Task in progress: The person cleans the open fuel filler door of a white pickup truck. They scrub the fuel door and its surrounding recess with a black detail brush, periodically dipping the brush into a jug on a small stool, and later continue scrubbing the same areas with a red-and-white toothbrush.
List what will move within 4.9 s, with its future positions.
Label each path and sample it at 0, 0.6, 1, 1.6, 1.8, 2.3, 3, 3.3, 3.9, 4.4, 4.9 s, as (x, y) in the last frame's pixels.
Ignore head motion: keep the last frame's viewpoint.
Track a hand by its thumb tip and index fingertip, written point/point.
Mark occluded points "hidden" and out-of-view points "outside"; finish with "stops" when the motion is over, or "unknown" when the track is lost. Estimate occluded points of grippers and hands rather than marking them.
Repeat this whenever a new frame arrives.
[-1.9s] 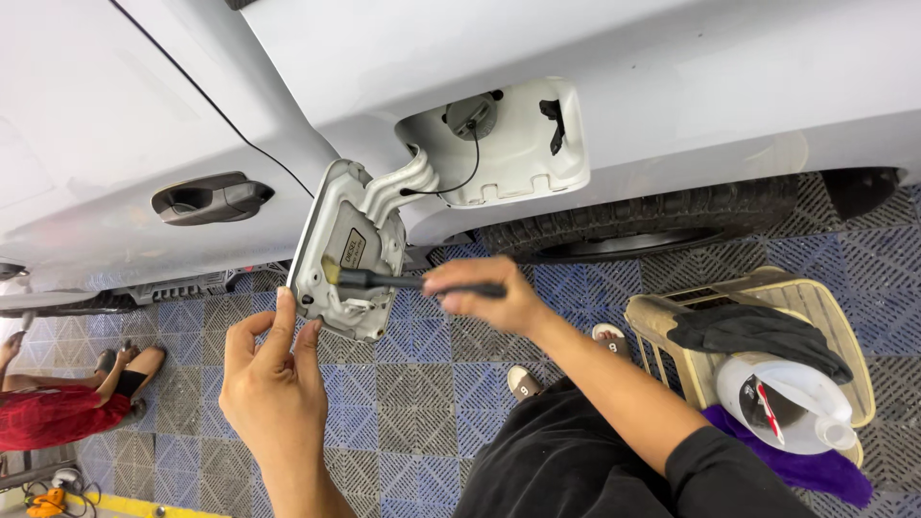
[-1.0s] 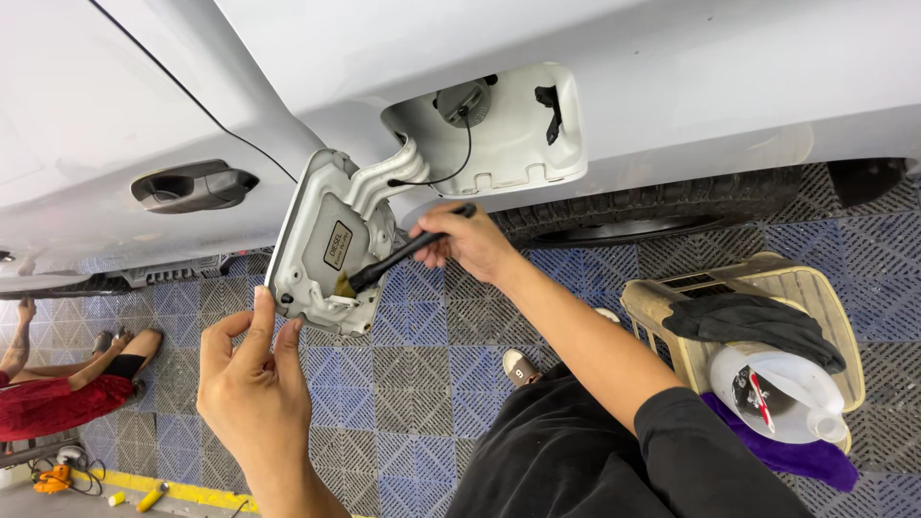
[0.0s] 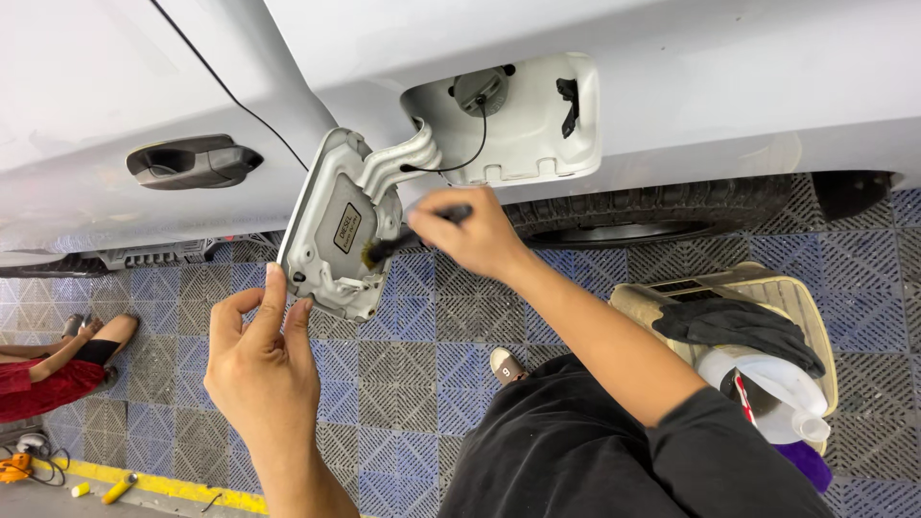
black detail brush: (412, 235) (409, 241) (412, 244) (413, 261) (411, 239) (417, 255) (425, 217) (453, 207) (455, 216) (472, 216) (472, 226)
right hand: (418, 218)/(419, 225) (416, 250)/(417, 248) (423, 273)/(421, 271) (422, 269)/(419, 265) (413, 268)/(415, 260) (430, 258)/(425, 252) (446, 223)/(440, 215) (467, 218)/(457, 212) (462, 239)/(460, 231) (487, 232)/(488, 224) (483, 242)/(483, 233)

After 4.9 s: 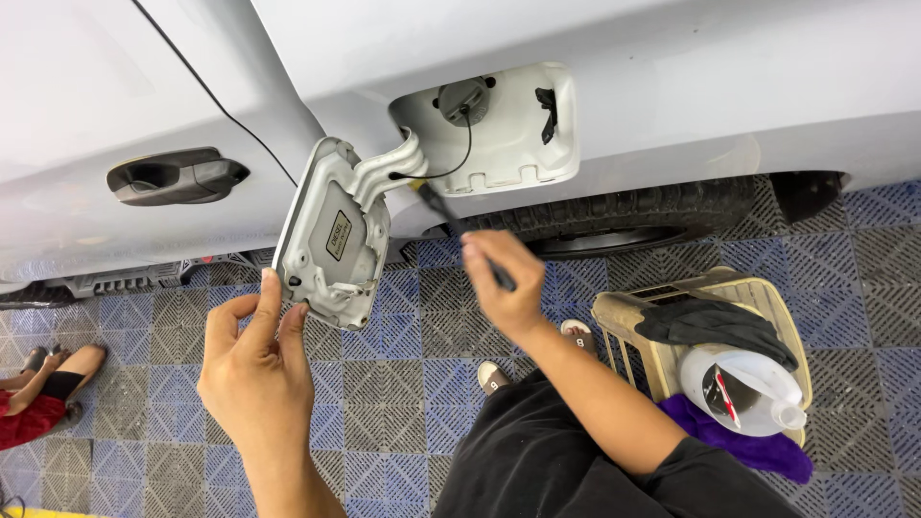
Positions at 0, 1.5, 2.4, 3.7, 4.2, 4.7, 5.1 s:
black detail brush: (459, 230) (443, 259) (447, 266) (436, 324) (415, 341) (409, 329) (388, 307)
left hand: (300, 304)/(274, 275) (295, 309)/(268, 282) (294, 312)/(266, 284) (297, 309)/(266, 276) (300, 300)/(273, 268) (290, 298)/(272, 268) (259, 312)/(266, 271)
right hand: (471, 245)/(470, 237) (467, 254)/(452, 256) (472, 262)/(458, 264) (464, 319)/(448, 320) (442, 348)/(435, 342) (427, 334)/(421, 329) (422, 330)/(414, 322)

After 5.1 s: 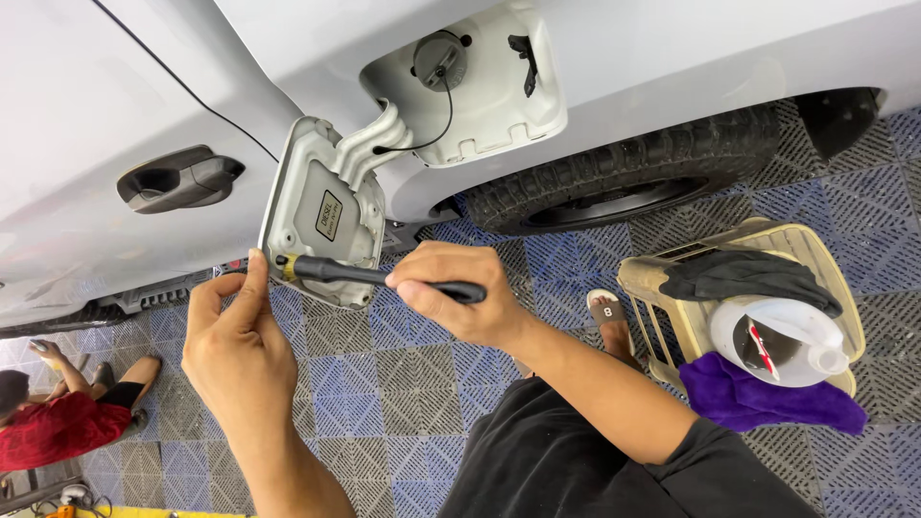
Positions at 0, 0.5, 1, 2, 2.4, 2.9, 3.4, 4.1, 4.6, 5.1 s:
black detail brush: (380, 278) (427, 285) (441, 303) (344, 113) (340, 89) (366, 83) (346, 71) (361, 74) (436, 177) (853, 430)
left hand: (258, 295)/(259, 254) (275, 288)/(264, 253) (291, 284)/(272, 244) (319, 274)/(296, 261) (337, 286)/(307, 269) (352, 303)/(328, 286) (356, 304)/(336, 291) (355, 302)/(335, 290) (345, 303)/(320, 294) (425, 360)/(418, 358)
right hand: (416, 298)/(408, 290) (447, 292)/(441, 284) (463, 295)/(455, 293) (348, 91)/(352, 103) (341, 91)/(344, 99) (367, 72)/(370, 76) (351, 69)/(353, 75) (359, 67)/(362, 71) (487, 183)/(472, 170) (899, 455)/(881, 442)

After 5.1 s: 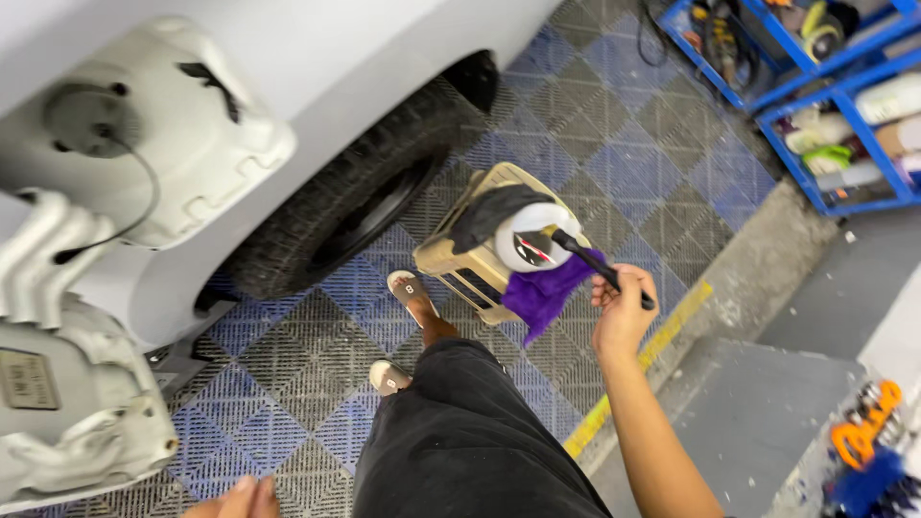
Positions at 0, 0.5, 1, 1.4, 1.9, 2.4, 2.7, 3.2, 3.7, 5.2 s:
red-and-white toothbrush: (532, 249) (555, 247) (528, 247) (542, 257) (562, 271) (168, 256) (89, 288) (143, 276) (161, 266) (148, 322)
left hand: (280, 466)/(269, 470) (352, 419)/(342, 406) (392, 413)/(381, 401) (434, 384)/(423, 376) (293, 423)/(271, 419) (81, 463)/outside (77, 467)/outside (80, 480)/outside (85, 489)/outside (88, 498)/outside
right hand: (622, 262)/(611, 261) (574, 224)/(581, 231) (522, 234)/(521, 221) (518, 252)/(514, 237) (578, 269)/(569, 268) (224, 273)/(205, 262) (143, 290)/(115, 254) (160, 288)/(143, 273) (181, 279)/(163, 263) (197, 339)/(195, 358)

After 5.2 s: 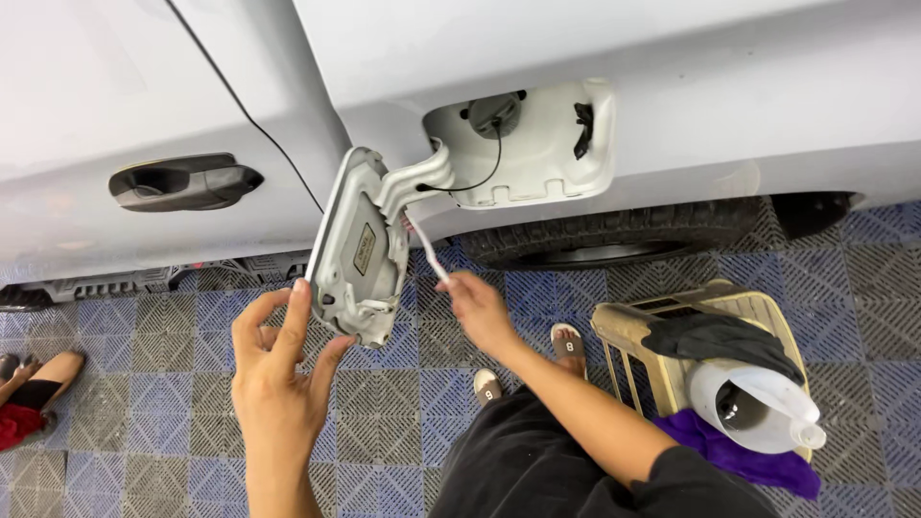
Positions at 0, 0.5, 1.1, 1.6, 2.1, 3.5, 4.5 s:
red-and-white toothbrush: (429, 252) (419, 259) (420, 267) (417, 337) (402, 353) (390, 345) (410, 331)
left hand: (351, 342)/(300, 283) (344, 346)/(296, 285) (342, 348)/(294, 288) (347, 346)/(297, 284) (340, 338)/(305, 284) (323, 329)/(303, 281) (325, 325)/(307, 281)
right hand: (445, 284)/(434, 293) (425, 287)/(413, 300) (431, 297)/(425, 303) (429, 370)/(422, 382) (436, 373)/(429, 362) (415, 360)/(408, 347) (425, 352)/(424, 344)

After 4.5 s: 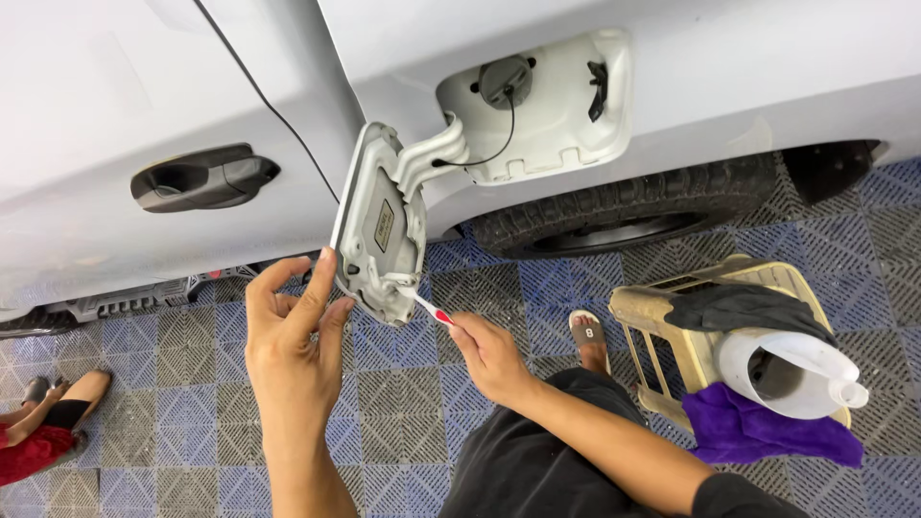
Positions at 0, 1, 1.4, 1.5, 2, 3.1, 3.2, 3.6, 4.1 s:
red-and-white toothbrush: (433, 311) (452, 309) (433, 292) (432, 307) (395, 301) (393, 255) (405, 197) (412, 217) (414, 190)
left hand: (352, 301)/(333, 255) (354, 293)/(336, 246) (354, 294)/(337, 248) (353, 292)/(336, 246) (350, 295)/(331, 249) (351, 300)/(319, 268) (350, 301)/(318, 268) (348, 308)/(312, 276) (346, 308)/(312, 274)
right hand: (450, 331)/(447, 323) (473, 329)/(471, 320) (459, 329)/(459, 322) (452, 327)/(452, 320) (415, 338)/(413, 350) (430, 241)/(419, 239) (425, 234)/(416, 237) (424, 224)/(419, 230) (434, 206)/(432, 214)

